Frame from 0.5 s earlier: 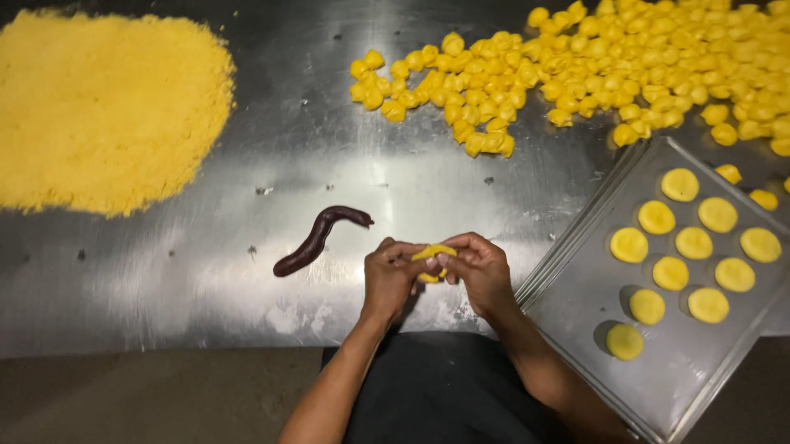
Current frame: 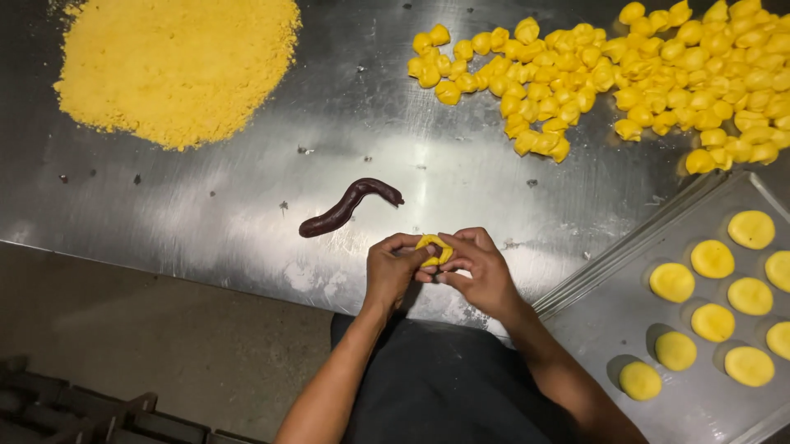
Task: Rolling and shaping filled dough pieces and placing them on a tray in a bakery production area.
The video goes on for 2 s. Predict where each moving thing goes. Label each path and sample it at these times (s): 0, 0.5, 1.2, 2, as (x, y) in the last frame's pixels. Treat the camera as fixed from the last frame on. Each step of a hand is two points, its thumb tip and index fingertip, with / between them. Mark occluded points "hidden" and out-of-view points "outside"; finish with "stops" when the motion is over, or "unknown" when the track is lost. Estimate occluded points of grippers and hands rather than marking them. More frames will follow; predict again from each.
yellow filled dough piece: (433, 250) (442, 255) (425, 264) (427, 275)
left hand: (434, 251)/(431, 241) (430, 258)/(437, 246) (371, 261)/(398, 234) (384, 222)/(394, 213)
right hand: (442, 271)/(438, 240) (436, 263)/(437, 247) (429, 263)/(428, 263) (438, 228)/(477, 211)

